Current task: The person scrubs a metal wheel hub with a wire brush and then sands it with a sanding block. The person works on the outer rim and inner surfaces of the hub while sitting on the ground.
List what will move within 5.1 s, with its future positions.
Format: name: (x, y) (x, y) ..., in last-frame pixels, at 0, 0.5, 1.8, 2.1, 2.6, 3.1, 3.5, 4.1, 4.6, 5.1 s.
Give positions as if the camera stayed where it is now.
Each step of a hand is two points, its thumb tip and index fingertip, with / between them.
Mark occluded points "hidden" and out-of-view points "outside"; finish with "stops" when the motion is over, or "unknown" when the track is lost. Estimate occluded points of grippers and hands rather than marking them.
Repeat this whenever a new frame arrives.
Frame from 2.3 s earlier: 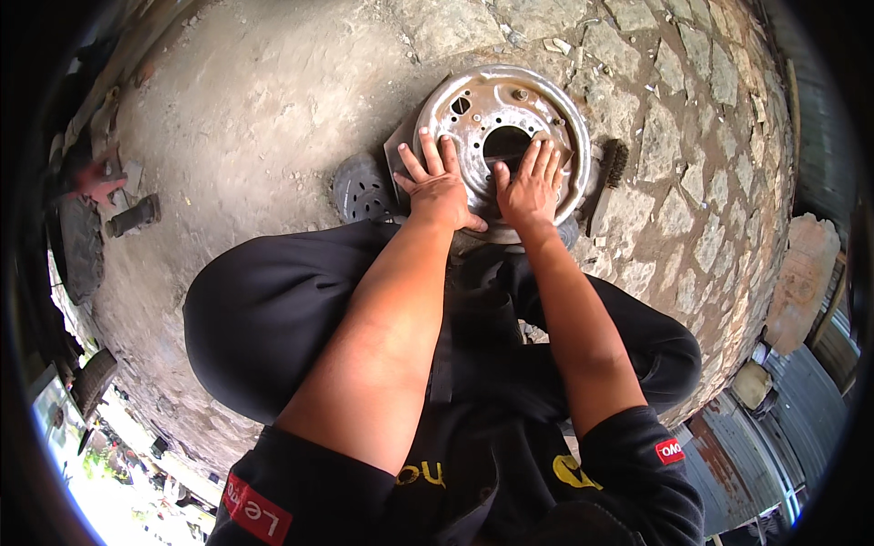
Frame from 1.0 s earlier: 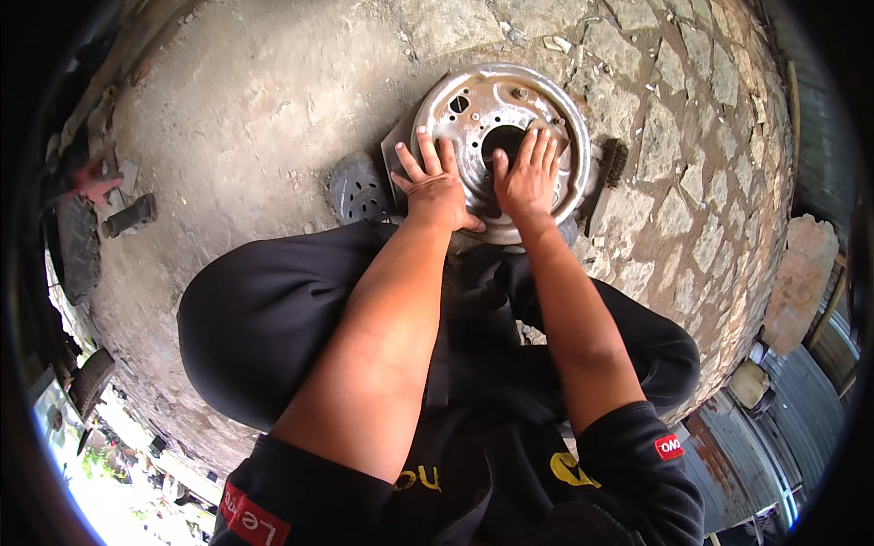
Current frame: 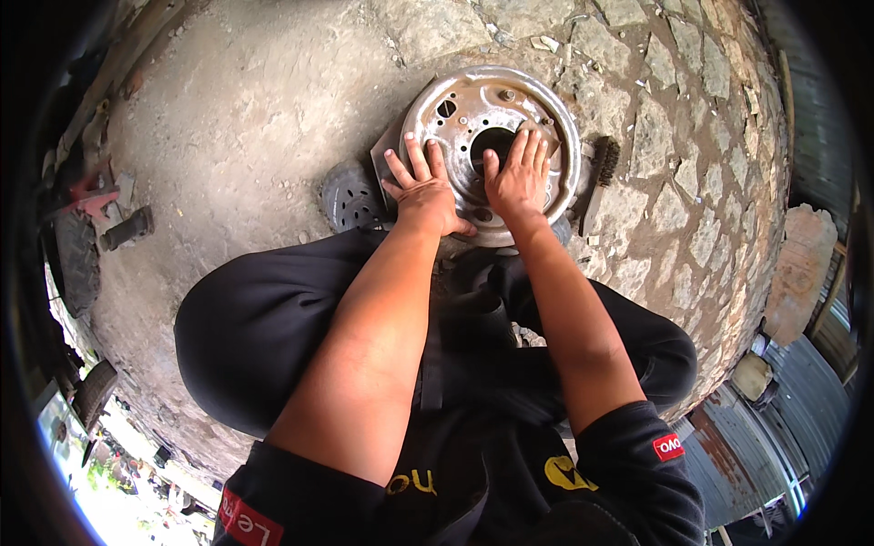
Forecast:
small brown sanding block: (529, 128) (514, 127) (514, 114) (515, 116) (518, 105) (516, 116) (520, 105) stops
right hand: (488, 152)/(527, 130) (472, 155)/(511, 129) (472, 146)/(511, 118) (473, 147)/(512, 118) (476, 128)/(516, 106) (475, 149)/(512, 122) (482, 134)/(519, 107) (478, 142)/(516, 115) unknown

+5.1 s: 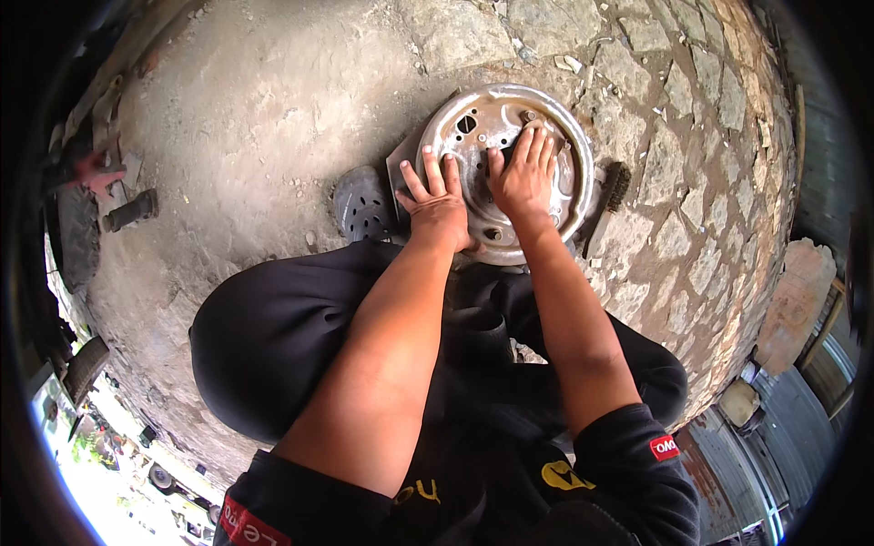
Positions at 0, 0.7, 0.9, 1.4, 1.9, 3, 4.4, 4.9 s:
small brown sanding block: (535, 127) (535, 127) (528, 141) (537, 158) (543, 148) (518, 146) (500, 121) (501, 124)
right hand: (493, 150)/(533, 128) (497, 148)/(532, 128) (488, 169)/(525, 144) (498, 182)/(535, 161) (497, 169)/(537, 144) (475, 172)/(511, 142) (461, 153)/(490, 118) (467, 160)/(489, 123)

